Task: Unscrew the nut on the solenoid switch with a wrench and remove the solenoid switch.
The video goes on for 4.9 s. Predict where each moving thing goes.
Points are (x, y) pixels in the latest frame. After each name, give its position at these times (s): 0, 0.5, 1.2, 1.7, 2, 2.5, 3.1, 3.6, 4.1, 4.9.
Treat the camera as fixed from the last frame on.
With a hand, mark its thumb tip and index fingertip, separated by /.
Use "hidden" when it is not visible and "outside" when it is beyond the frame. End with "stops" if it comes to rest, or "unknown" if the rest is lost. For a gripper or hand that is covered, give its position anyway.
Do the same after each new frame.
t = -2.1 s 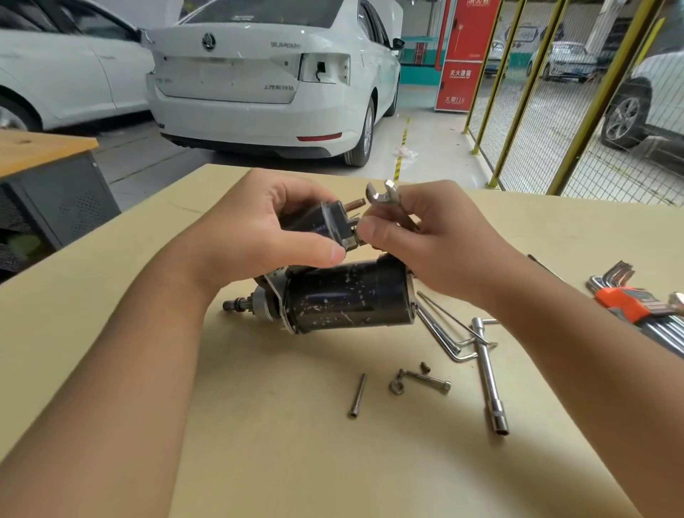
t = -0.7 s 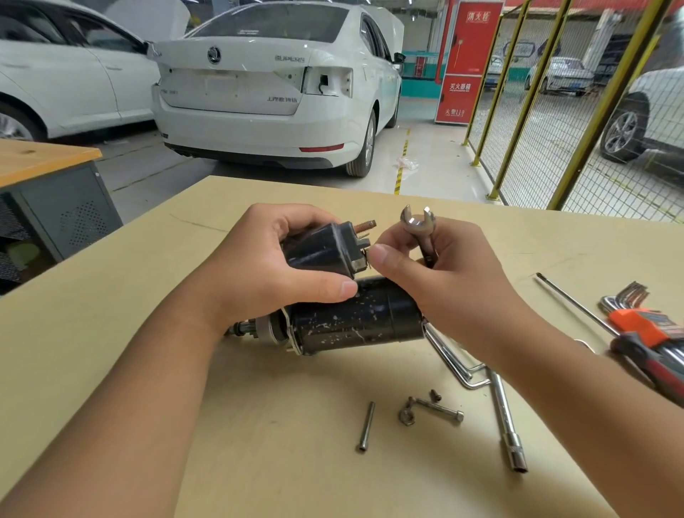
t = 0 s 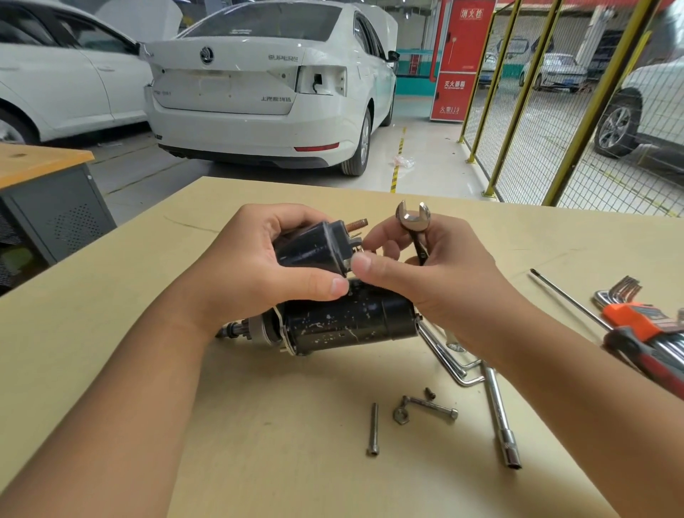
right hand: (355, 261)/(365, 252) (359, 253)/(366, 254) (357, 259)/(369, 252) (361, 275)/(370, 250) (361, 269)/(366, 252) (351, 262)/(359, 258) (356, 261)/(361, 258) (356, 272)/(362, 258) (355, 270)/(363, 254) (350, 261)/(360, 255)

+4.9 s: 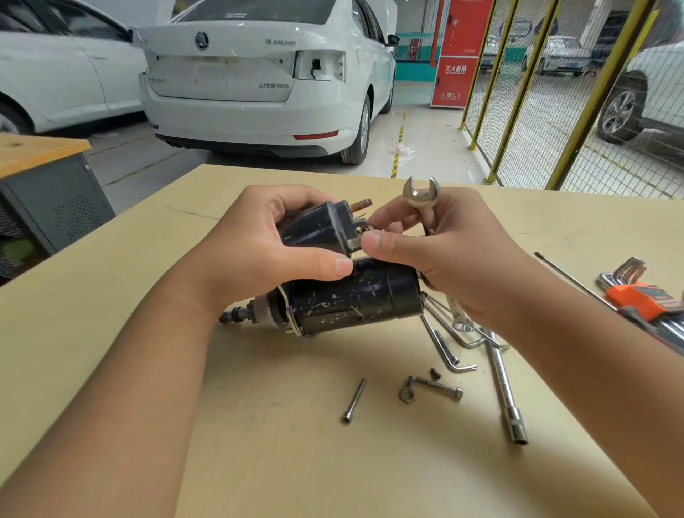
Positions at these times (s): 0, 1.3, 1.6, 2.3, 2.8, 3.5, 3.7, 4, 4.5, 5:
black starter motor with solenoid switch: (330, 288) (332, 290) (331, 289) (329, 290) (331, 291) (336, 294) (338, 303) stops
silver combination wrench: (430, 229) (434, 231) (434, 230) (450, 300) (443, 352) (594, 349) (573, 349) stops
silver hex nut: (370, 229) (373, 233) (372, 232) (403, 327) (426, 396) stops
left hand: (347, 264)/(351, 218) (347, 266)/(353, 220) (346, 267)/(351, 221) (345, 267)/(348, 220) (344, 266)/(349, 220) (346, 271)/(352, 222) (341, 286)/(356, 230) (334, 296)/(354, 234) (333, 291)/(354, 225) (336, 288)/(352, 223)
right hand: (356, 242)/(365, 236) (366, 249)/(372, 237) (363, 247)/(373, 246) (439, 348)/(437, 333) (449, 379)/(436, 364) (531, 331)/(523, 310) (444, 258)/(448, 241) (368, 271)/(368, 242) (352, 278)/(354, 230) (364, 278)/(384, 236)

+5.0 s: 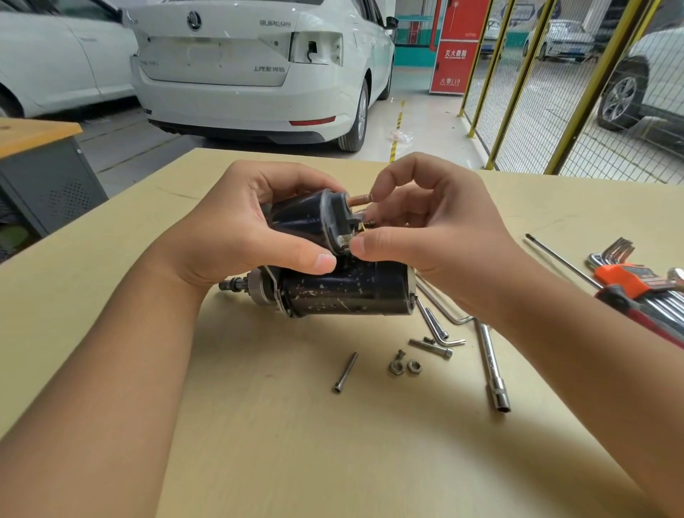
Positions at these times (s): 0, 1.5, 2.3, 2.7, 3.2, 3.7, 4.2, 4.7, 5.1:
black starter motor with solenoid switch: (326, 280) (317, 274) (328, 260) (329, 264) (328, 271) (326, 270) (329, 259) (335, 253) (334, 255)
left hand: (326, 261)/(343, 199) (318, 189)/(336, 199) (336, 277)/(352, 208) (322, 286)/(355, 212) (309, 283)/(350, 238) (305, 286)/(347, 238) (315, 275)/(344, 203) (331, 263)/(344, 193) (334, 263)/(340, 204)
right hand: (354, 251)/(374, 209) (363, 237)/(386, 218) (367, 247)/(381, 211) (350, 262)/(371, 230) (340, 287)/(354, 257) (346, 284)/(362, 264) (352, 270)/(353, 258) (359, 244)/(359, 231) (365, 233)/(360, 242)

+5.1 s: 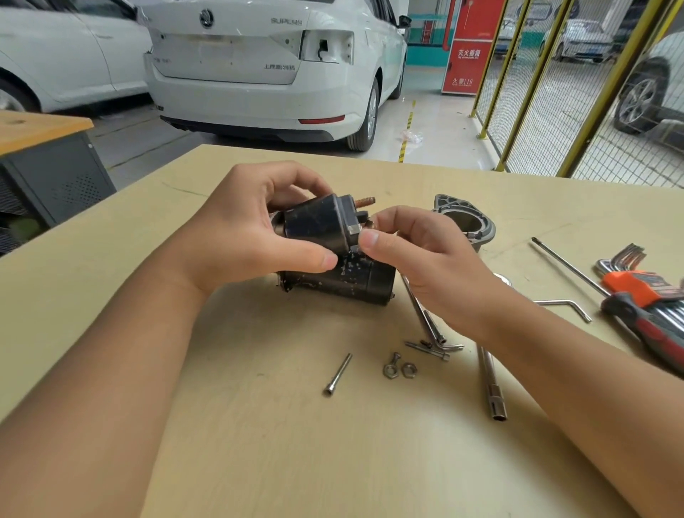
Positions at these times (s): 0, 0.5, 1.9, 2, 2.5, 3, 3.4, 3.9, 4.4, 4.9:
black starter motor with solenoid switch: (329, 254) (328, 254) (349, 248) (348, 249) (357, 244) (348, 239) (343, 234) (345, 237) (327, 260) (312, 268)
left hand: (329, 262)/(337, 202) (344, 251)/(343, 211) (365, 273)/(339, 247) (363, 272)/(340, 242) (354, 260)/(345, 215) (365, 264)/(353, 212) (365, 258)/(358, 199) (352, 258)/(353, 210) (320, 294)/(339, 227) (329, 345)/(312, 270)
right hand: (361, 233)/(357, 241) (382, 225)/(375, 236) (392, 233)/(395, 252) (389, 231)/(400, 254) (394, 238)/(409, 257) (394, 233)/(406, 248) (386, 234)/(390, 240) (388, 233)/(385, 231) (368, 279)/(352, 231) (347, 331)/(329, 292)

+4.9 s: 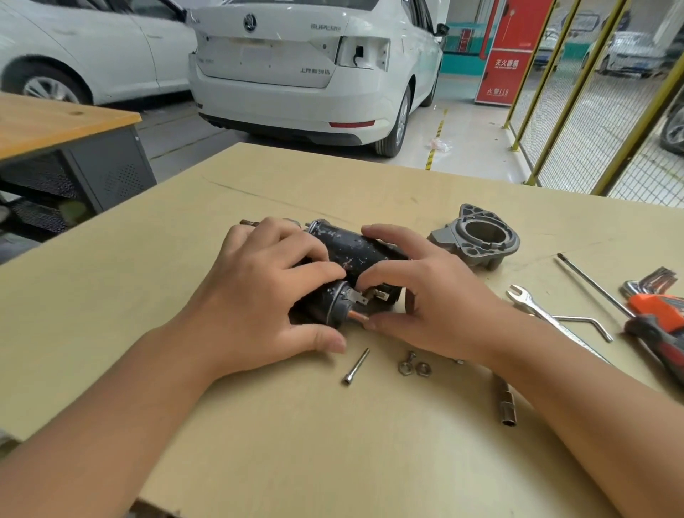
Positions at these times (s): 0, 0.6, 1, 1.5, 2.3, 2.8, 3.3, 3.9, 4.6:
black starter motor with solenoid switch: (338, 265) (328, 269) (322, 261) (313, 259) (321, 262) (323, 262) (315, 272) (328, 271) (331, 276)
left hand: (349, 337)/(337, 267) (329, 246)/(256, 249) (307, 258)/(283, 257) (305, 248)/(305, 247) (316, 245)/(312, 257) (315, 230)/(303, 252) (286, 210)/(312, 239) (316, 216)/(298, 243) (331, 251)/(326, 254)
right hand: (367, 326)/(352, 288) (358, 323)/(354, 297) (350, 304)/(350, 280) (341, 292)/(334, 277) (338, 302)/(343, 284) (341, 311)/(350, 281) (356, 283)/(358, 275) (375, 271)/(377, 284) (383, 265)/(381, 275)

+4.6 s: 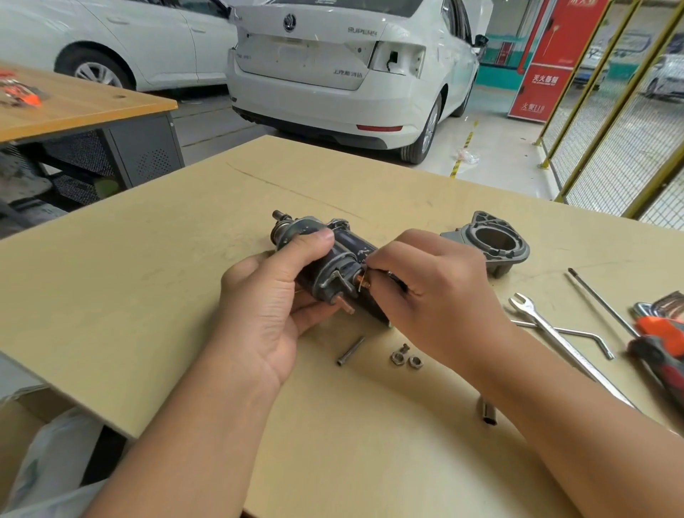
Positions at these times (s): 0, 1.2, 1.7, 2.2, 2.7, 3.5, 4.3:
black starter motor with solenoid switch: (336, 263) (324, 256) (322, 261) (325, 259) (324, 260) (330, 255) (332, 249)
left hand: (337, 237)/(334, 241) (318, 215)/(295, 231) (311, 244)/(323, 242) (331, 219)/(281, 236) (321, 225)/(325, 233) (315, 211)/(338, 228) (316, 230)/(335, 235)
right hand: (387, 257)/(384, 267) (341, 290)/(354, 266) (343, 295)/(350, 263) (332, 305)/(353, 277) (342, 292)/(356, 273) (377, 273)/(376, 268) (376, 259)/(379, 250)

